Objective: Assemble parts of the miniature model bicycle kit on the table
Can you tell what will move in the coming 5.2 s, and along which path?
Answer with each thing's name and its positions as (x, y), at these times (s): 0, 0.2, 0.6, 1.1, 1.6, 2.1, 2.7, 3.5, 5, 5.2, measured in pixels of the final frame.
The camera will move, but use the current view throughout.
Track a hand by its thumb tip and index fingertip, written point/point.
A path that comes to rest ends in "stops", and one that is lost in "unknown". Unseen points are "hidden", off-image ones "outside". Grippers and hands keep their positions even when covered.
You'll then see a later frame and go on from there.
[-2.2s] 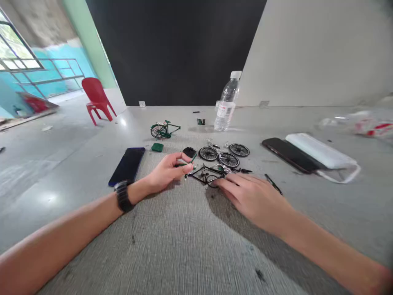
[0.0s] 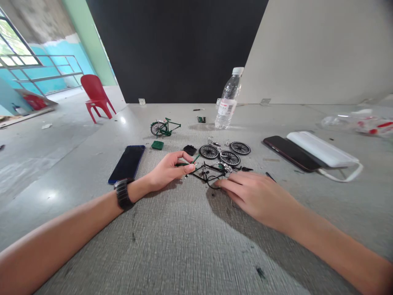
green miniature bicycle fork: (192, 163) (192, 163) (192, 163) (192, 163) (193, 164) (193, 163) (196, 170) (201, 184) stops
left hand: (197, 167)/(190, 166) (197, 166)/(190, 165) (197, 166)/(191, 166) (198, 167)/(191, 167) (198, 168)/(191, 167) (198, 168)/(191, 167) (201, 174)/(194, 172) (210, 195)/(201, 185) stops
right hand: (227, 187)/(216, 187) (228, 187)/(216, 188) (228, 189)/(217, 190) (229, 191)/(214, 191) (227, 193)/(213, 193) (226, 193)/(214, 194) (212, 194)/(206, 197) (211, 189)/(205, 191) (211, 190)/(206, 192) (211, 190)/(209, 193)

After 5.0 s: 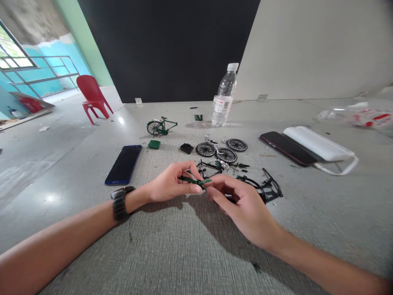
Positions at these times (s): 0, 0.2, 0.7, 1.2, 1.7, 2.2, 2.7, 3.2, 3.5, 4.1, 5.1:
green miniature bicycle fork: (196, 182) (197, 182) (196, 179) (197, 180) (197, 180) (197, 181) (197, 183) (197, 185) (198, 185) (200, 192) (200, 192)
small black screwdriver: (230, 198) (230, 198) hidden hidden hidden hidden hidden hidden hidden (220, 204) (221, 204)
left hand: (207, 194)/(198, 183) (207, 194)/(197, 183) (204, 188)/(196, 179) (205, 189)/(197, 179) (205, 191)/(197, 181) (206, 192)/(198, 181) (207, 196)/(198, 184) (208, 196)/(199, 186) (208, 197)/(199, 186) (208, 202)/(200, 191) (208, 203)/(199, 192)
right hand: (207, 187)/(203, 190) (207, 187)/(205, 190) (207, 186)/(205, 193) (206, 188)/(208, 189) (208, 187)/(209, 191) (209, 187)/(208, 191) (208, 188)/(210, 192) (208, 186)/(210, 190) (209, 186)/(209, 191) (203, 202)/(205, 202) (204, 203)/(206, 203)

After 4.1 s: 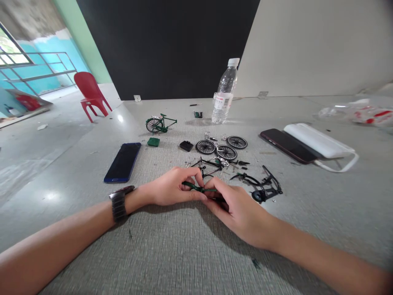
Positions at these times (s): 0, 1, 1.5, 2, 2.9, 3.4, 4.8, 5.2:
green miniature bicycle fork: (200, 189) (199, 189) (199, 189) (199, 188) (197, 181) (197, 181) (199, 189) (199, 189)
left hand: (207, 199)/(200, 189) (208, 200)/(199, 189) (208, 200)/(199, 189) (208, 199)/(200, 188) (207, 191)/(198, 182) (207, 189)/(199, 181) (208, 198)/(200, 188) (208, 199)/(199, 188)
right hand: (202, 199)/(204, 199) (203, 200)/(205, 200) (203, 200)/(205, 199) (203, 201)/(205, 199) (209, 189)/(204, 188) (209, 189)/(207, 193) (206, 197)/(205, 198) (205, 199)/(204, 197)

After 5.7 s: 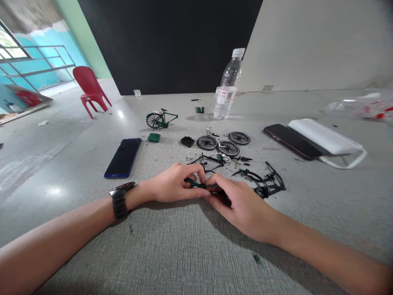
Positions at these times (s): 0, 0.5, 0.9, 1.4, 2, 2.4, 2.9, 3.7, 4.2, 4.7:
green miniature bicycle fork: (201, 185) (201, 185) (201, 185) (198, 173) (199, 176) (198, 176) (198, 177) (202, 174) stops
small black screwdriver: (223, 197) (224, 198) (224, 197) (228, 188) (227, 188) (227, 189) (227, 189) (229, 181) stops
left hand: (209, 196)/(201, 185) (209, 195)/(201, 186) (210, 195)/(202, 185) (208, 182)/(197, 172) (208, 187)/(197, 174) (207, 188)/(198, 177) (207, 188)/(198, 177) (205, 177)/(200, 174) stops
right hand: (206, 195)/(206, 195) (206, 195)/(206, 195) (207, 194)/(206, 193) (213, 182)/(206, 180) (213, 182)/(209, 182) (211, 183)/(209, 185) (212, 185)/(210, 187) (218, 180)/(213, 181) stops

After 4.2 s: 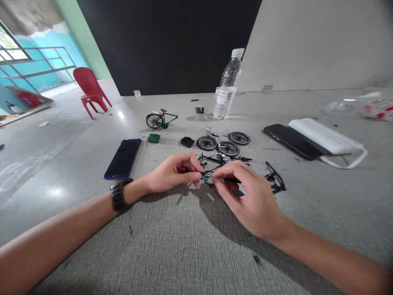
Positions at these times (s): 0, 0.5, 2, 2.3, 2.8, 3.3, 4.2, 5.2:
green miniature bicycle fork: (202, 175) (202, 175) (200, 174) (200, 174) (199, 174) (199, 174) (196, 163) (194, 162)
small black screwdriver: (230, 180) (230, 180) (226, 180) (230, 178) (231, 179) (231, 179) (223, 191) (220, 197)
left hand: (204, 177)/(200, 173) (204, 179)/(199, 174) (203, 175)/(197, 172) (203, 174)/(196, 172) (201, 174)/(195, 171) (201, 175)/(195, 172) (199, 159)/(197, 163) (199, 158)/(193, 162)
right hand: (219, 178)/(215, 179) (219, 180)/(214, 181) (216, 178)/(211, 173) (219, 174)/(213, 173) (219, 176)/(218, 176) (219, 175)/(221, 177) (207, 192)/(204, 186) (205, 197)/(203, 195)

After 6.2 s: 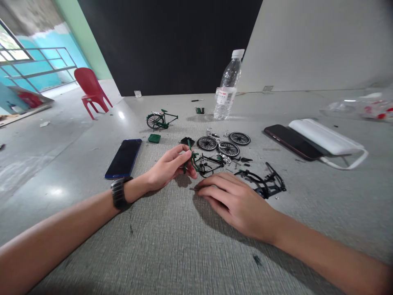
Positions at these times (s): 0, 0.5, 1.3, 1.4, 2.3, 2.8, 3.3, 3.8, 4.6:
green miniature bicycle fork: (190, 157) (190, 157) (191, 157) (191, 157) (191, 156) (194, 159) (193, 166) stops
miniature spoked bicycle wheel: (228, 149) (228, 150) (228, 154) (228, 158) (213, 161) (211, 164) (209, 167) (207, 171) (207, 173)
left hand: (192, 150)/(192, 156) (192, 151)/(192, 156) (193, 152)/(193, 158) (193, 152)/(193, 158) (194, 152)/(192, 157) (202, 167)/(200, 163) (206, 175)/(207, 176) (205, 174)/(202, 178) (206, 175)/(202, 180)
right hand: (208, 195)/(196, 197) (223, 160)/(225, 151) (221, 167)/(219, 149) (221, 166)/(219, 149) (218, 169)/(220, 158) (218, 171)/(218, 160) (217, 175)/(217, 164) (214, 178)/(213, 165) (209, 188)/(205, 166)

